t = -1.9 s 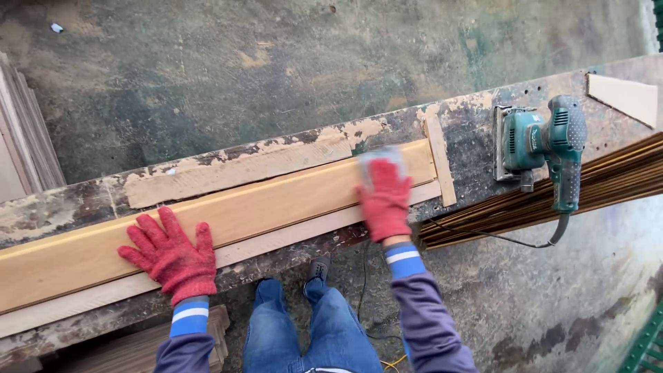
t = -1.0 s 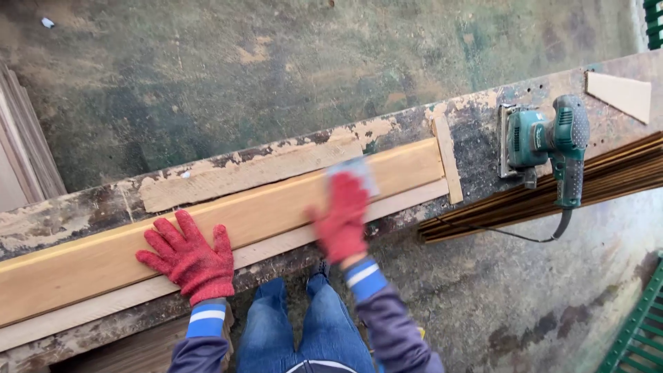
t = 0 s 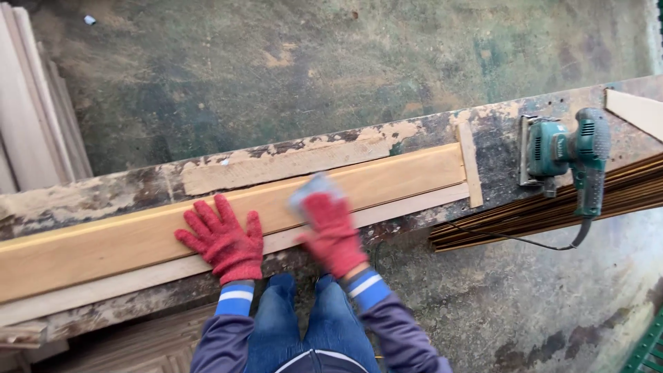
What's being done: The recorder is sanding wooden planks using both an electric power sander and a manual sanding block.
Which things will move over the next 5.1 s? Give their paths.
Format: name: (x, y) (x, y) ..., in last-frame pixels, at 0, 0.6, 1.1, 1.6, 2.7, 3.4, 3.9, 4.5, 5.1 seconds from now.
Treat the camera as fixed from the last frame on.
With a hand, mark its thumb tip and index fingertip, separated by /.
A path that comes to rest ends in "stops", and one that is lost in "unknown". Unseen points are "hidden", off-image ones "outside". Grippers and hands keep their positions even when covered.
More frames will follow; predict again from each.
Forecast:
gray-blue hand sanding block: (316, 199) (286, 203) (367, 187) (365, 183) (377, 181) (417, 166) (404, 164) (434, 150) (418, 165)
left hand: (256, 214)/(217, 196) (164, 221)/(119, 200) (165, 214)/(121, 194) (167, 211)/(123, 190) (161, 221)/(106, 201) (271, 186)/(233, 173) stops
right hand: (299, 233)/(312, 194) (272, 217)/(286, 184) (344, 190)/(361, 174) (343, 194)/(361, 169) (362, 188)/(380, 165) (411, 186)/(399, 160) (399, 188)/(384, 162) (419, 162)/(425, 135) (407, 174)/(423, 147)

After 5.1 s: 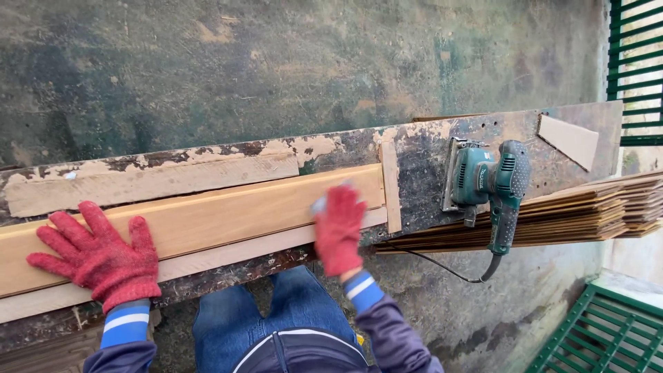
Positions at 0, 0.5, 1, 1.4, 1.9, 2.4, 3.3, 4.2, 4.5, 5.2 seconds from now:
gray-blue hand sanding block: (334, 204) (339, 215) (315, 204) (308, 209) (350, 195) (330, 199) (228, 219) outside outside outside
left hand: (137, 219)/(81, 201) (139, 220)/(84, 202) (142, 222)/(86, 205) (140, 221)/(85, 203) (136, 221)/(81, 203) (136, 221)/(79, 206) (98, 228)/(35, 213) outside outside outside
right hand: (322, 212)/(340, 185) (331, 222)/(346, 196) (306, 215)/(315, 186) (304, 217)/(316, 188) (332, 209)/(346, 183) (320, 216)/(328, 189) (232, 246)/(211, 217) outside outside outside

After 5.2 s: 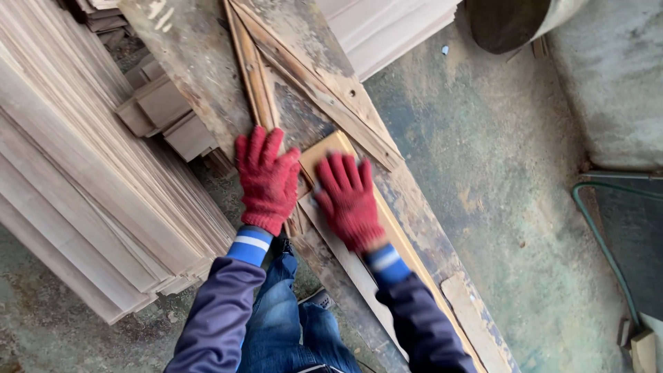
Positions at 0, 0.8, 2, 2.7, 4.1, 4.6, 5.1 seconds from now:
gray-blue hand sanding block: (338, 178) (313, 148) (327, 149) (371, 194) (342, 169) (396, 281) (328, 143)
left hand: (299, 163)/(298, 149) (284, 147)/(282, 123) (297, 151)/(299, 132) (297, 148)/(297, 130) (310, 150)/(297, 131) (308, 152)/(301, 130) (294, 144)/(286, 119)
right hand: (314, 198)/(324, 166) (291, 175)/(294, 144) (306, 174)/(314, 139) (347, 210)/(361, 178) (323, 185)/(329, 161) (378, 283)/(387, 261) (306, 166)/(319, 132)

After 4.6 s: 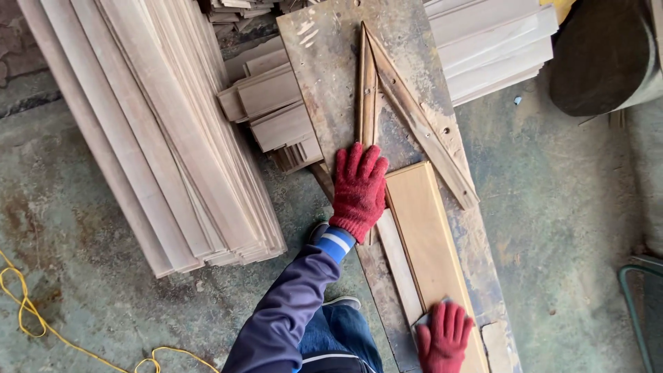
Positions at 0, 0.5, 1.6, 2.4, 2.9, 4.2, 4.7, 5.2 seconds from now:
long light wooden plank: (455, 326) (455, 326) (455, 326) (455, 326) (455, 326) (455, 326) (455, 326) (442, 359)
gray-blue hand sanding block: (437, 321) (401, 176) outside outside outside hidden outside outside
left hand: (385, 180)/(386, 161) (371, 170)/(376, 148) (403, 223)/(410, 196) (442, 299)/(464, 287) (449, 357)/(472, 345) outside/(450, 340) (446, 335)/(454, 315) (394, 171)/(377, 168)
right hand: (418, 319)/(431, 299) (376, 192)/(395, 165) outside/(462, 372) outside outside unknown

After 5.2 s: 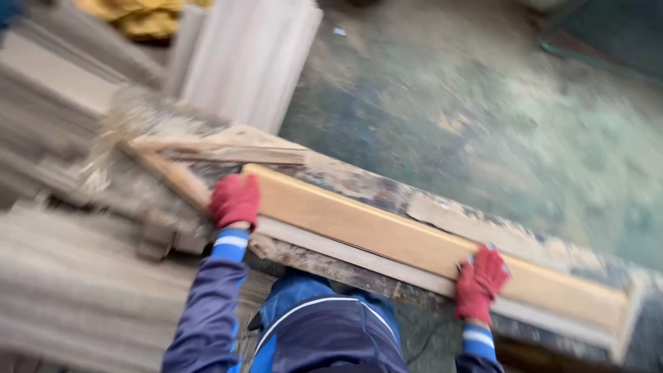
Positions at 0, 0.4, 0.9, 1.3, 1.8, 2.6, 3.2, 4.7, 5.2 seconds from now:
long light wooden plank: (414, 246) (372, 235) (456, 278) (423, 276) (409, 273) (419, 268) (408, 266) (434, 267) (405, 265)
gray-blue hand sanding block: (485, 263) (466, 264) (486, 280) (229, 191) (281, 213) (270, 218) (244, 204) (384, 250) (316, 227)
left hand: (247, 182)/(244, 190) (263, 132)/(262, 141) (198, 146)/(257, 154) (189, 165)/(248, 165) (180, 159)/(249, 164) (203, 158)/(249, 160) (183, 153)/(238, 152) (240, 219)/(212, 203) (237, 220)/(218, 218)
right hand: (465, 262)/(483, 249) (445, 258)/(465, 244) (456, 276)/(486, 260) (198, 221)/(218, 177) (253, 223)/(275, 189) (244, 243)/(259, 203) (221, 231)/(229, 189) (353, 261)/(370, 235) (301, 262)/(297, 231)

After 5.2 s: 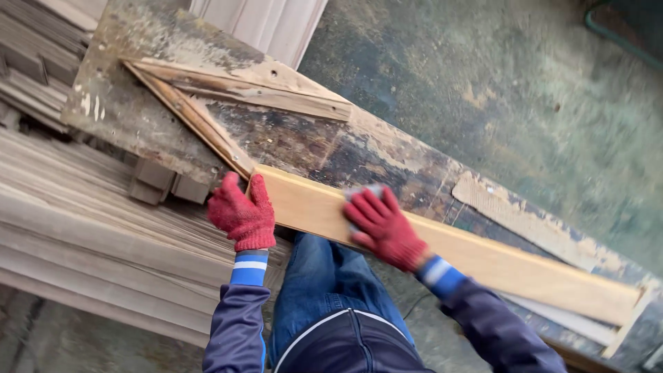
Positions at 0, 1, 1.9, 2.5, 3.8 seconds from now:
long light wooden plank: (440, 250) (408, 233) (406, 229) (406, 231) (415, 237)
gray-blue hand sanding block: (366, 204) (357, 209) (312, 191) (360, 209) (300, 176)
left hand: (261, 178)/(238, 172) (249, 184)/(243, 188) (249, 183)/(245, 185) stops
right hand: (347, 242)/(341, 205) (345, 250)/(330, 217) (310, 235)/(293, 202) (349, 249)/(335, 215) (277, 212)/(268, 182)

